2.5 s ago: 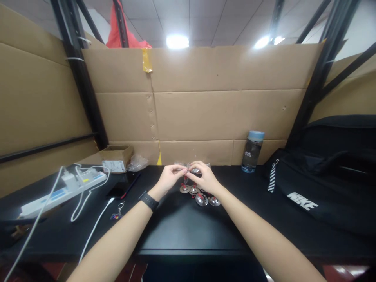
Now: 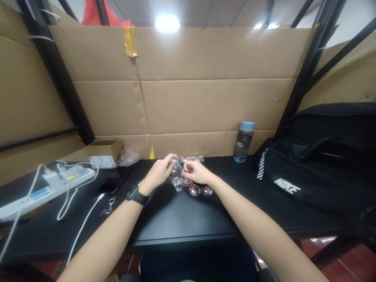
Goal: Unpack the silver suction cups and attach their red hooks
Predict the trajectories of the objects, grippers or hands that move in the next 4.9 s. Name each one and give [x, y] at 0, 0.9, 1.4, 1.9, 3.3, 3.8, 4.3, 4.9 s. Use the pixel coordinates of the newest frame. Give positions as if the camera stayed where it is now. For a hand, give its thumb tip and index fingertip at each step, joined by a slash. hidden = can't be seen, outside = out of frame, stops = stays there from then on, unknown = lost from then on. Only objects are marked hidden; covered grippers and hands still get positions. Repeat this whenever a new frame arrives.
clear plastic wrapper: [177, 173] [179, 175] [173, 165] [178, 162] [129, 154] [129, 156] hidden hidden
silver suction cup with red hook: [177, 181] [182, 185] [179, 191] stops
left hand: [175, 163]/[178, 160] [176, 163]/[180, 160] [166, 154]/[165, 149] [173, 163]/[168, 151] [132, 158]/[135, 156] [128, 162]/[128, 152] [141, 158]/[142, 149] [172, 170]/[176, 166]
right hand: [183, 175]/[189, 172] [178, 177]/[184, 169] [181, 172]/[186, 167] [185, 164]/[188, 162] [184, 171]/[180, 161] [183, 172]/[179, 164] [186, 171]/[182, 169] [199, 165]/[196, 165]

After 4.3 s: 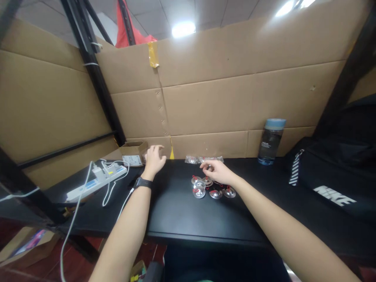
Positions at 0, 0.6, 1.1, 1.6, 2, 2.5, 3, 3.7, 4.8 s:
clear plastic wrapper: [191, 160] [191, 160] [191, 160] [189, 162] [189, 162] [190, 163] [188, 164] [189, 166] [200, 169]
silver suction cup with red hook: [191, 161] [191, 161] [191, 161] [190, 163] [189, 163] [190, 164] hidden hidden [199, 171]
left hand: [164, 158]/[164, 150] [192, 171]/[195, 167] [192, 168]/[192, 161] [189, 167]/[186, 158] [185, 168]/[186, 162] [186, 165]/[187, 162] [186, 165]/[186, 165] [188, 166]/[186, 169] [195, 162]/[193, 166]
right hand: [206, 173]/[201, 170] [219, 167]/[216, 167] [217, 166]/[213, 164] [216, 167]/[214, 165] [217, 164]/[215, 164] [216, 161]/[214, 163] [216, 162]/[214, 165] [212, 164]/[210, 163] [201, 167]/[200, 168]

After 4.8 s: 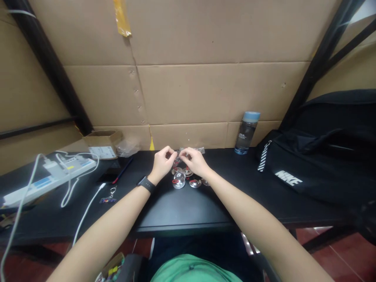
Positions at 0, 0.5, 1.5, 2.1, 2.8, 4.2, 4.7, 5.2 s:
clear plastic wrapper: [179, 159] [181, 154] [191, 151] [187, 151] [170, 140] hidden hidden hidden
silver suction cup with red hook: [179, 161] [182, 157] [187, 167] stops
left hand: [175, 152]/[173, 157] [169, 157]/[172, 150] [183, 171]/[186, 163] [179, 159]/[177, 145] [165, 152]/[166, 137] [152, 152]/[156, 149] [165, 159]/[170, 159] [168, 160]/[172, 161]
right hand: [181, 157]/[180, 158] [187, 152]/[187, 153] [198, 142]/[194, 143] [195, 145]/[194, 144] [191, 151]/[188, 150] [201, 154]/[198, 153] [195, 155]/[192, 156] [191, 158]/[188, 157]

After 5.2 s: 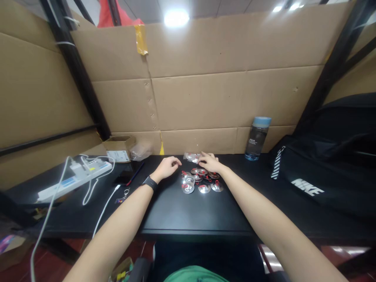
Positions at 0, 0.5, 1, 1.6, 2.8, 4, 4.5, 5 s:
clear plastic wrapper: [197, 157] [196, 160] [197, 160] [192, 164] [189, 164] [193, 166] [199, 163] [198, 160]
silver suction cup with red hook: hidden [196, 162] [198, 161] [192, 167] [190, 168] [194, 168] [202, 165] [200, 163]
left hand: [177, 165]/[181, 166] [177, 166]/[180, 167] [177, 166]/[182, 163] [191, 164]/[192, 163] [189, 161]/[188, 152] [190, 160]/[190, 160] [189, 162]/[189, 161] [190, 164]/[188, 161]
right hand: [200, 163]/[197, 163] [199, 164]/[199, 165] [199, 164]/[199, 155] [193, 159]/[194, 156] [194, 161]/[192, 159] [193, 161]/[193, 158] [203, 153]/[205, 152] [202, 151]/[204, 151]

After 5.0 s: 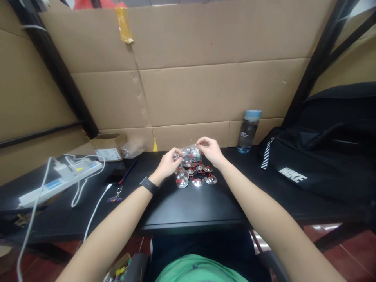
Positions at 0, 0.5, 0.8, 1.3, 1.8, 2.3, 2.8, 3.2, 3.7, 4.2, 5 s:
clear plastic wrapper: [191, 154] [192, 154] [194, 155] [194, 156] [203, 149] [214, 147] [186, 150] [186, 146] [161, 141] [138, 142] [135, 149]
silver suction cup with red hook: [192, 157] [188, 159] [188, 164] [188, 166] [175, 160] [174, 167] [164, 169] stops
left hand: [184, 159]/[181, 156] [184, 161]/[184, 155] [189, 164]/[189, 161] [189, 167]/[187, 166] [176, 155]/[175, 156] [173, 158]/[173, 160] [185, 159]/[185, 151] [181, 158]/[185, 150] [163, 146]/[163, 145] [133, 142]/[135, 138] [133, 152]/[131, 146]
right hand: [196, 146]/[198, 146] [197, 144]/[196, 145] [197, 145]/[191, 149] [198, 145]/[193, 149] [210, 140]/[206, 140] [220, 142]/[219, 141] [195, 146]/[193, 144] [197, 143]/[196, 142] [197, 147]/[196, 143] [196, 151]/[194, 146] [194, 151]/[192, 146]

